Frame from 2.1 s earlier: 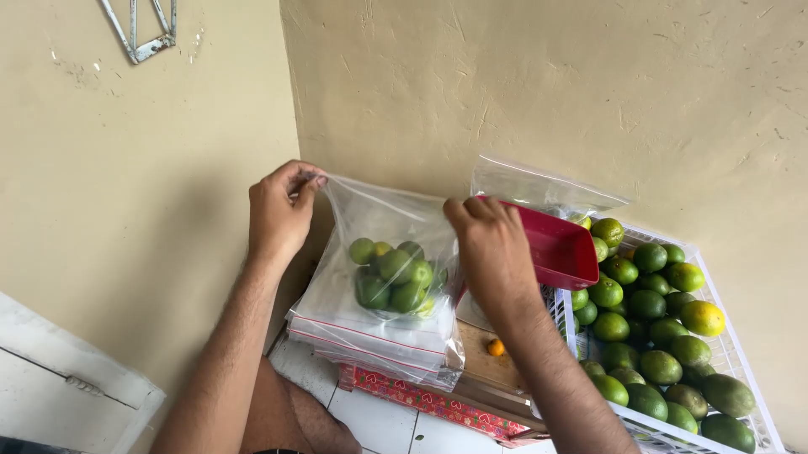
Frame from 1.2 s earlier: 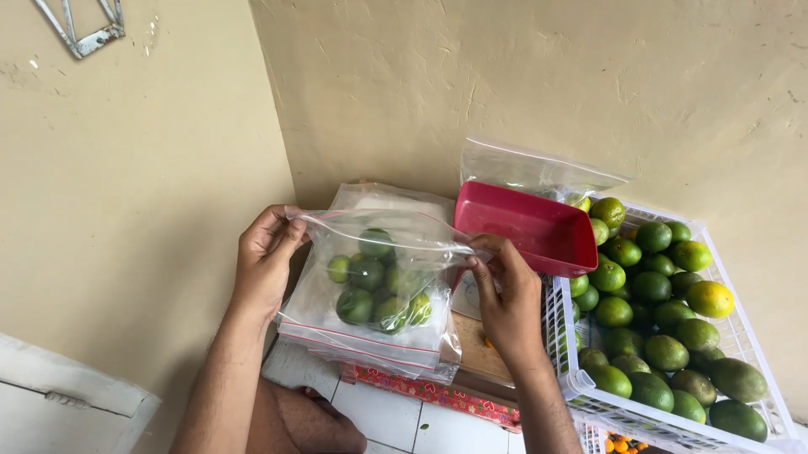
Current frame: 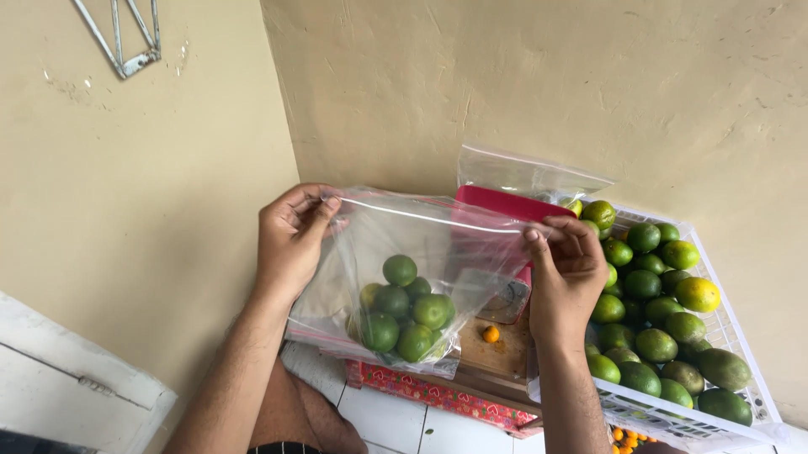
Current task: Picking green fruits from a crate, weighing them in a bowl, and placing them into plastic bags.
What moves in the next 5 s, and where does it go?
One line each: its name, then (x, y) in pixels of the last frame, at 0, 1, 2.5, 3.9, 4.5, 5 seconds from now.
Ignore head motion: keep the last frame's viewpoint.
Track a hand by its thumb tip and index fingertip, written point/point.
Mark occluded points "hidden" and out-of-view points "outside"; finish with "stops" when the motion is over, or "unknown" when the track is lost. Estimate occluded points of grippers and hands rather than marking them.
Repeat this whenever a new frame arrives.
clear zip bag of green fruits: (407, 285) (457, 277) (460, 277) (468, 287) stops
left hand: (334, 198)/(336, 193) (397, 179)/(397, 175) (501, 201)/(518, 179) (542, 242)/(534, 240) (522, 248)/(522, 239) (508, 241)/(508, 234)
right hand: (530, 230)/(547, 220) (567, 255)/(566, 256) (569, 254)/(564, 260) (564, 252)/(561, 255) (551, 256)/(551, 255) (543, 258)/(542, 259)

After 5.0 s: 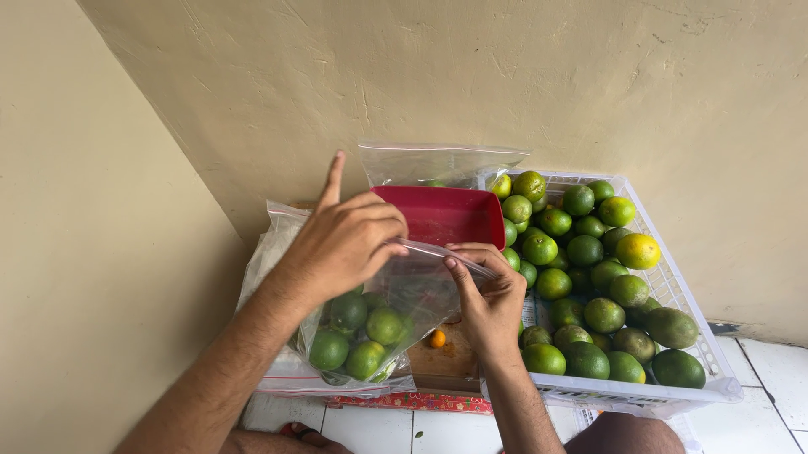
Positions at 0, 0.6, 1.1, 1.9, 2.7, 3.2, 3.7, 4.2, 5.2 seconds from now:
left hand: (404, 248)/(403, 240) (376, 249)/(376, 245) (360, 245)/(358, 243) (395, 252)/(400, 243) (404, 255)/(409, 252) (393, 254)/(393, 250) (391, 253)/(398, 246) (378, 251)/(383, 239) (342, 238)/(334, 238)

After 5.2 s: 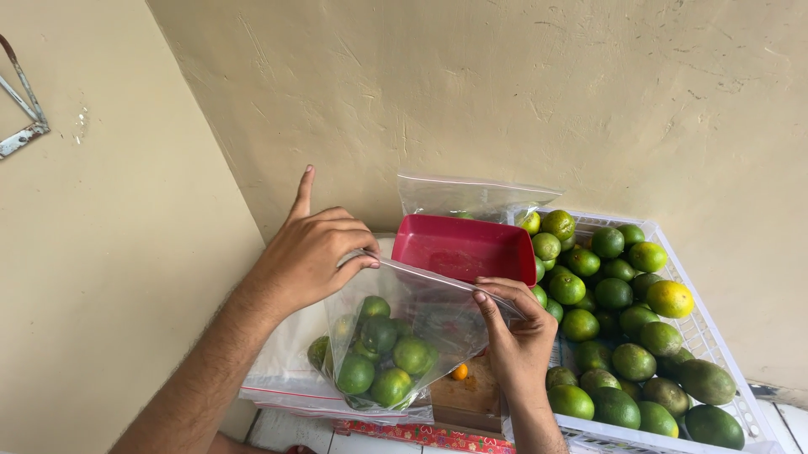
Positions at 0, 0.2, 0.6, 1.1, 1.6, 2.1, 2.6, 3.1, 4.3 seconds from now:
left hand: (380, 263)/(372, 262) (376, 257)/(373, 263) (329, 247)/(331, 248) (326, 244)/(323, 247) (321, 246)/(322, 243) (335, 248)/(335, 241) (338, 246)/(339, 244) (354, 253)/(351, 248) (383, 262)/(378, 259)

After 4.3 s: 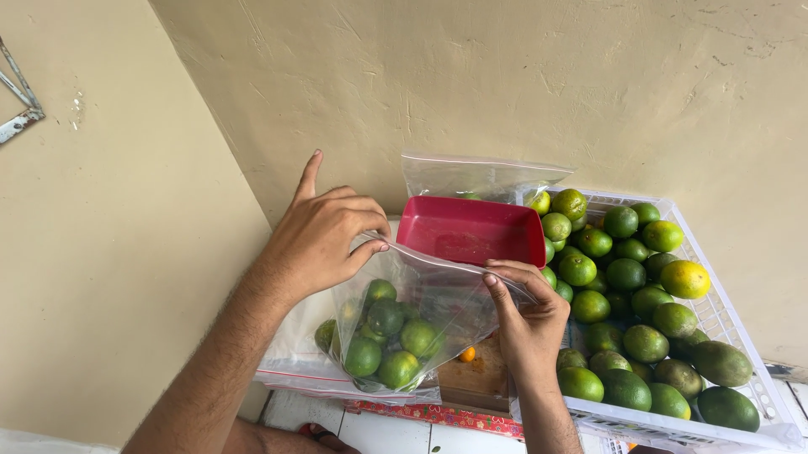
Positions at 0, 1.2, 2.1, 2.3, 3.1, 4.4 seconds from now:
left hand: (387, 245)/(383, 243) (373, 250)/(367, 248) (407, 258)/(408, 259) (422, 271)/(427, 256) (439, 265)/(426, 266) (388, 248)/(382, 256)

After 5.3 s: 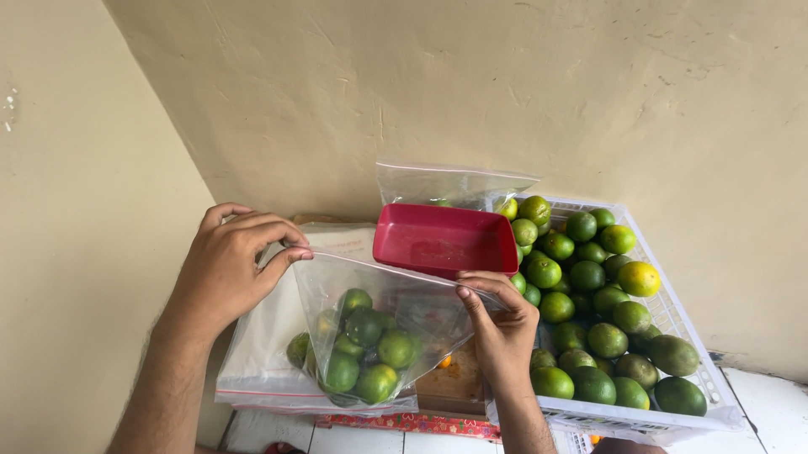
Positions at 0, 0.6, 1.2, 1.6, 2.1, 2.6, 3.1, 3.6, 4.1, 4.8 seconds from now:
clear zip bag of green fruits: (372, 327) (340, 326) (288, 285) (236, 156) (325, 171) (335, 184) (345, 187) stops
left hand: (306, 249)/(298, 253) (270, 273)/(258, 233) (242, 289)/(240, 294) (251, 293)/(251, 287) (265, 299)/(258, 278) (263, 297)/(260, 275) (274, 297)/(260, 262) (337, 326)/(349, 315) (479, 363)/(490, 347) (581, 331)/(591, 320)
right hand: (458, 288)/(457, 288) (383, 305)/(400, 242) (335, 209)/(307, 202) (254, 61)/(255, 83) (323, 97)/(321, 110) (336, 138)/(330, 114) (402, 231)/(402, 204) (524, 332)/(512, 324) (593, 410)/(586, 397) (669, 400)/(655, 382)

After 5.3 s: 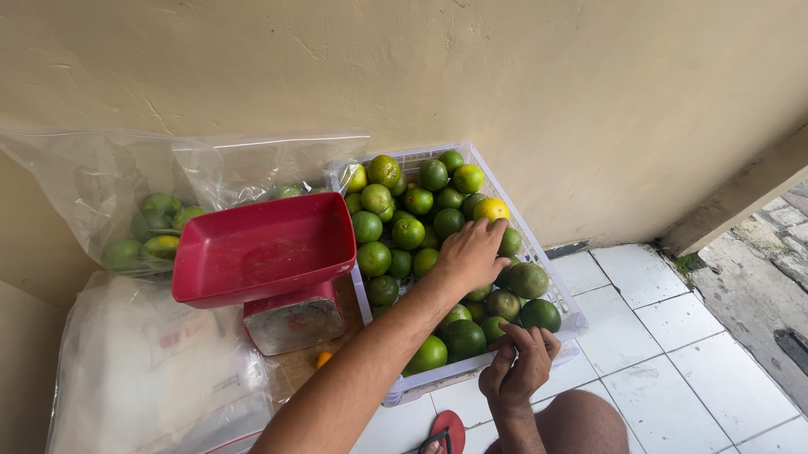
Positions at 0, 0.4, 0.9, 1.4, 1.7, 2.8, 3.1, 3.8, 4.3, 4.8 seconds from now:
round green citrus fruit: (504, 240) (494, 249) (440, 339) (397, 298) (296, 233) (294, 257) (288, 253) stops
left hand: (508, 261)/(503, 228) (497, 269)/(486, 240) (378, 375)/(386, 339) (190, 375)/(197, 366) (183, 379)/(193, 373) (180, 374)/(189, 370) (179, 374)/(190, 370) (180, 374)/(190, 370) (214, 382)/(215, 375) (235, 386)/(239, 381)
right hand: (514, 345)/(502, 327) (516, 348)/(507, 327) (433, 362)/(449, 331) (383, 322)/(395, 281) (278, 261)/(266, 216) (254, 257)/(272, 252) (254, 253)/(268, 250) (308, 277)/(304, 241) (378, 316)/(374, 291) (376, 308)/(376, 294)

